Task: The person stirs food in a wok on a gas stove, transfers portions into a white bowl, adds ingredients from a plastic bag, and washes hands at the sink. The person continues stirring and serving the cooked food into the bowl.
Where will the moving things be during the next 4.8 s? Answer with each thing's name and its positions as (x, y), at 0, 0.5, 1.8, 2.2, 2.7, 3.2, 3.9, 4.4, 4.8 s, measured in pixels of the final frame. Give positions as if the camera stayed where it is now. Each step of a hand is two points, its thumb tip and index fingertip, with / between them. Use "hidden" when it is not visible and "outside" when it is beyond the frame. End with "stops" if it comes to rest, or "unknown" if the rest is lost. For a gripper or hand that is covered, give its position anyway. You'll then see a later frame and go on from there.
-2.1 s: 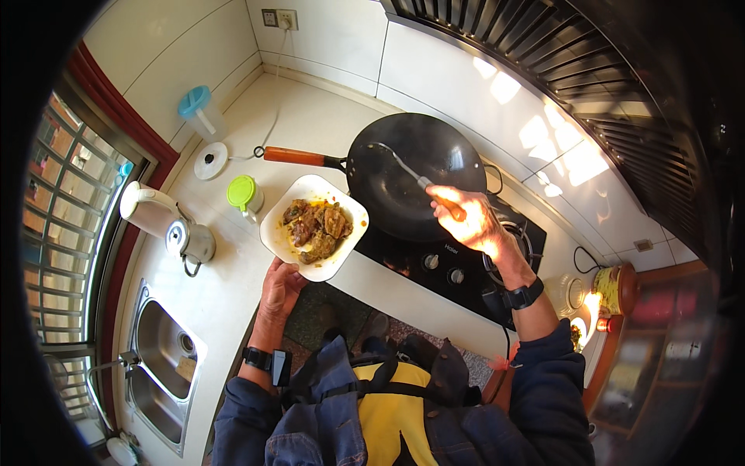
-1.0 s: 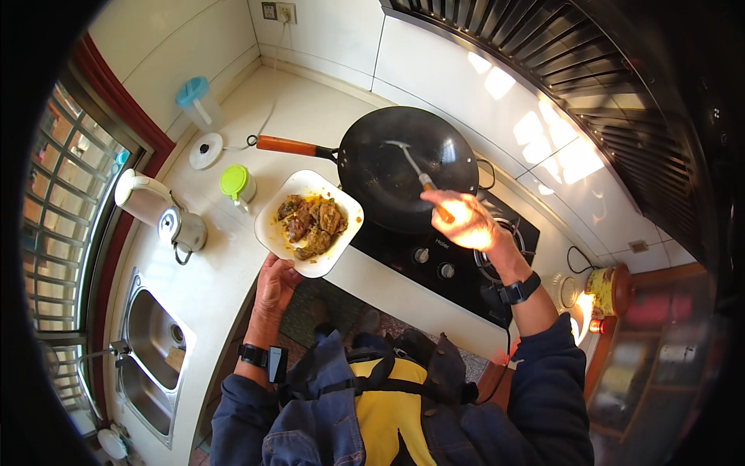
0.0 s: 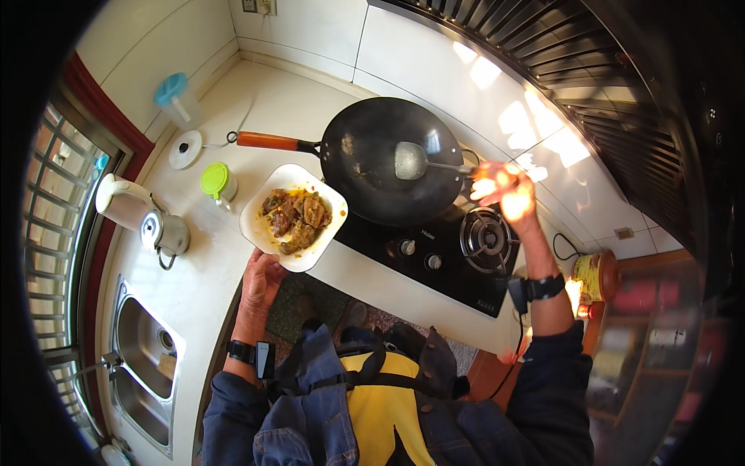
metal spatula with wooden handle: (452, 167) (439, 168) (337, 209) (391, 172) (472, 173) (403, 171) (345, 213) (363, 207) (446, 182)
right hand: (497, 174)/(481, 166) (498, 155)/(485, 158) (425, 223)/(404, 221) (485, 164)/(467, 162) (522, 158)/(510, 163) (470, 166)/(458, 165) (420, 232)/(412, 224) (451, 210)/(438, 206) (516, 178)/(500, 182)

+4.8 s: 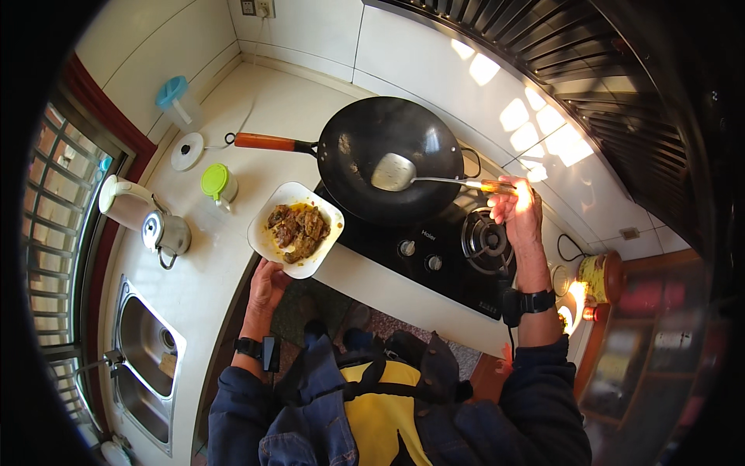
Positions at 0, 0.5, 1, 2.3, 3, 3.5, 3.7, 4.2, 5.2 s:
white square bowl of meat: (296, 230) (295, 233) (293, 234) (276, 247) (280, 254) (273, 264) (250, 276) (196, 300) (187, 306)
metal spatula with wooden handle: (445, 181) (425, 179) (424, 173) (280, 323) (311, 346) (411, 227) (390, 225) (402, 215) (404, 217)
left hand: (280, 265)/(281, 247) (278, 269)/(278, 251) (278, 272)/(277, 254) (270, 274)/(272, 258) (266, 282)/(272, 259) (259, 286)/(263, 268) (245, 299)/(248, 284) (202, 324)/(201, 315) (215, 332)/(219, 333)
right hand: (517, 176)/(501, 180) (477, 173)/(473, 178) (484, 177)/(474, 175) (399, 351)/(382, 350) (398, 368)/(386, 358) (435, 254)/(436, 238) (411, 254)/(410, 244) (426, 251)/(434, 227) (469, 352)/(462, 354)

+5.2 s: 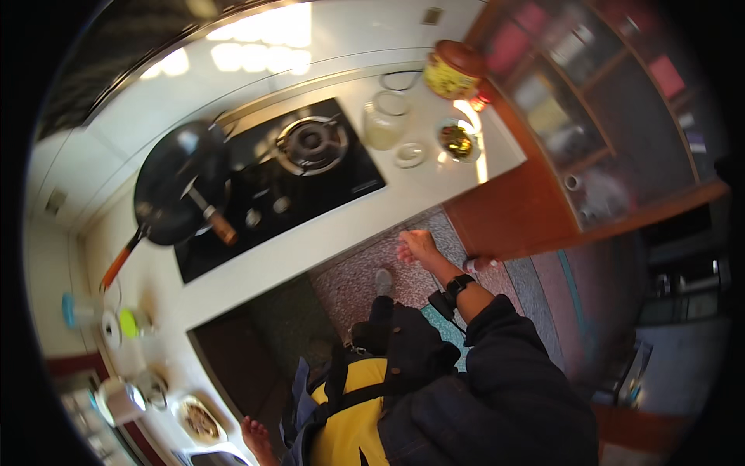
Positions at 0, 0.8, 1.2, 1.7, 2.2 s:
round plate of stir-fried greens: (458, 141) (456, 142) (460, 139) (474, 151) (355, 165)
left hand: (240, 418)/(244, 416) (312, 266)/(309, 263) (324, 251)/(322, 249) (362, 216)/(359, 218) (318, 220)/(326, 212)
right hand: (402, 235)/(400, 241) (467, 163)/(462, 165) (470, 158)/(466, 159) (494, 167)/(488, 166) (403, 167)/(382, 166)

